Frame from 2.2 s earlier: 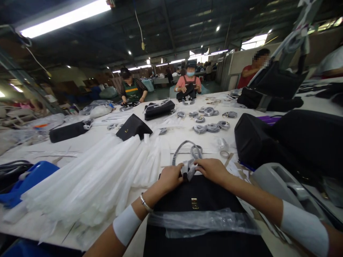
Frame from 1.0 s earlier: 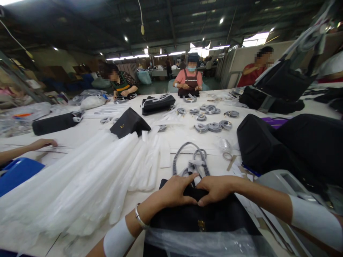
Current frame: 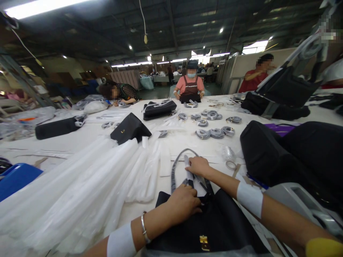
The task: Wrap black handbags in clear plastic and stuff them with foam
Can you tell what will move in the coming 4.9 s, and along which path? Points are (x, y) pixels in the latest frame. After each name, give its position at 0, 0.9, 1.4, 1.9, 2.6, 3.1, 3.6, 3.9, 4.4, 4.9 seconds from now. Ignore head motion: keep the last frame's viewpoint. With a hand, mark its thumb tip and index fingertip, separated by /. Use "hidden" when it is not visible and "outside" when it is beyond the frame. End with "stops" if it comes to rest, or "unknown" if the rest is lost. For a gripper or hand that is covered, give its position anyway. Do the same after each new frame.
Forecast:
black handbag with gold clasp: (205, 237) (207, 243) (210, 255) outside outside outside outside outside outside outside
clear plastic sleeve: (206, 254) (206, 254) (206, 254) (206, 254) (206, 254) outside outside outside (206, 241) (201, 253)
left hand: (201, 213)/(197, 207) (192, 154)/(191, 157) (197, 164)/(197, 166) (213, 243)/(218, 249) outside outside/(204, 250) outside outside (201, 252)/(204, 237) (200, 240)/(204, 230)
right hand: (186, 169)/(190, 166) (191, 185)/(190, 185) (190, 184)/(192, 187) (202, 198)/(189, 197) (205, 209)/(194, 204) (227, 256)/(217, 244) outside outside (228, 246)/(216, 228) outside/(207, 252)

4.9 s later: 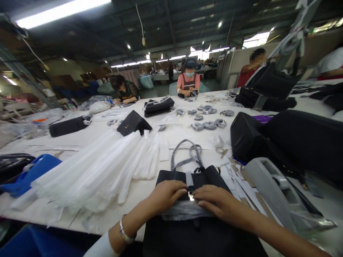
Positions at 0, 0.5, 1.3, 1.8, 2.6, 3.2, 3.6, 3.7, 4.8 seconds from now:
black handbag with gold clasp: (196, 216) (194, 200) (194, 197) (197, 200) (198, 203) (196, 202) (195, 196) (195, 196) (195, 198)
clear plastic sleeve: (190, 208) (196, 205) stops
left hand: (186, 192)/(190, 189) (190, 152)/(193, 145) (197, 138)/(204, 137) (196, 124)/(201, 120) (183, 139)/(184, 137) (184, 115)/(191, 110) (196, 128)/(197, 122) (197, 131)/(197, 125) (189, 134)/(190, 132)
right hand: (200, 204)/(191, 199) (196, 149)/(195, 143) (205, 134)/(201, 131) (204, 128)/(201, 124) (209, 132)/(209, 128) (206, 129)/(206, 124) (208, 121)/(202, 121) (208, 121)/(202, 122) (195, 130)/(193, 137)

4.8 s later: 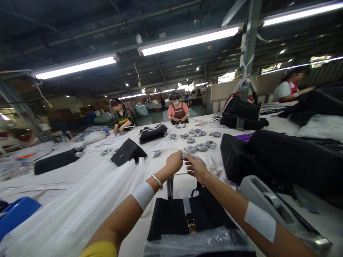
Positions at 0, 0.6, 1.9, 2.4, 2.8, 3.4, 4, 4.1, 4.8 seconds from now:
black handbag with gold clasp: (195, 233) (195, 233) (198, 233) (198, 231) (198, 229) (196, 227) (192, 213) (191, 212) (192, 210)
left hand: (181, 159)/(183, 156) (187, 156)/(185, 162) (184, 163)/(186, 161) (176, 153)/(176, 159) (181, 158)/(180, 157) (175, 161)/(171, 162) (180, 156)/(178, 160) (180, 156)/(177, 160) (177, 150)/(172, 155)
right hand: (186, 155)/(185, 161) (180, 171)/(183, 172) (184, 165)/(183, 166) (200, 161)/(197, 159) (199, 155)/(191, 165) (192, 166)/(188, 159) (184, 161)/(181, 156) (185, 161)/(181, 156) (188, 160)/(186, 163)

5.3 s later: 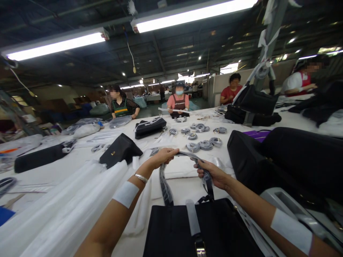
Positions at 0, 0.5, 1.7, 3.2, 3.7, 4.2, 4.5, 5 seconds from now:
black handbag with gold clasp: (200, 240) (201, 238) (197, 233) (194, 227) (188, 208) outside outside outside
coiled plastic-wrapped strap: (192, 147) (192, 147) (192, 147) (192, 147) (190, 144) (192, 167) (190, 179) (205, 188)
left hand: (180, 149)/(174, 156) (177, 148)/(173, 156) (183, 156)/(180, 155) (185, 159)/(184, 167) (180, 158)/(180, 166) (179, 153)/(179, 160) (189, 170)/(188, 174) (199, 189)/(198, 186)
right hand: (196, 161)/(193, 160) (195, 161)/(191, 160) (189, 163)/(186, 149) (195, 149)/(192, 152) (189, 147)/(190, 146) (195, 178)/(192, 174) (188, 198)/(184, 185) (204, 199)/(193, 196)

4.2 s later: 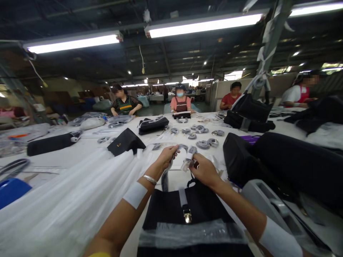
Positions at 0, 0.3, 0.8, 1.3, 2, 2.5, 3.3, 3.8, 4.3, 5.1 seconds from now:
black handbag with gold clasp: (190, 227) (193, 244) (194, 248) (196, 250) (200, 248) (199, 246) (199, 246) (194, 244) (195, 244) (193, 249)
coiled plastic-wrapped strap: (190, 158) (191, 171) (208, 181) (212, 183) (200, 179) (197, 181) (187, 179) (188, 179) (192, 182) (191, 184)
white paper strip: hidden hidden hidden hidden hidden (229, 192) (198, 182) (184, 178) (185, 179) (184, 183)
left hand: (181, 145)/(180, 151) (188, 157)/(187, 161) (195, 173)/(194, 172) (196, 176)/(196, 171) (189, 182)/(187, 173) (188, 183)/(186, 174) (180, 179)/(182, 172) (183, 181)/(183, 173) (185, 183)/(185, 175) (185, 185)/(183, 176)
right hand: (192, 165)/(190, 162) (185, 180)/(183, 171) (198, 180)/(190, 179) (201, 181)/(194, 177) (205, 182)/(201, 177) (218, 199)/(223, 201) (203, 190)/(201, 187) (185, 179)/(183, 176) (187, 185)/(185, 181) (187, 190)/(184, 182)

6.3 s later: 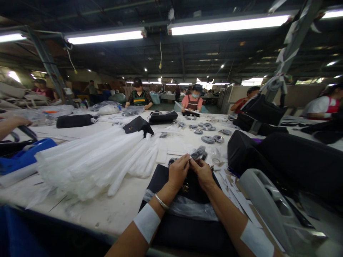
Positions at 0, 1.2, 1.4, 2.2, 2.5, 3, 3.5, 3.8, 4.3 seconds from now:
piece of clear tape: hidden hidden (304, 221) outside (246, 205) (191, 161) (192, 163) (192, 161) (191, 160)
right hand: (190, 159)/(190, 158) (273, 190)/(271, 186) (303, 212)/(299, 219) outside (250, 204)/(245, 205) (191, 160)/(192, 166) (193, 165)/(192, 167) (193, 164)/(192, 162) (193, 162)/(190, 160)

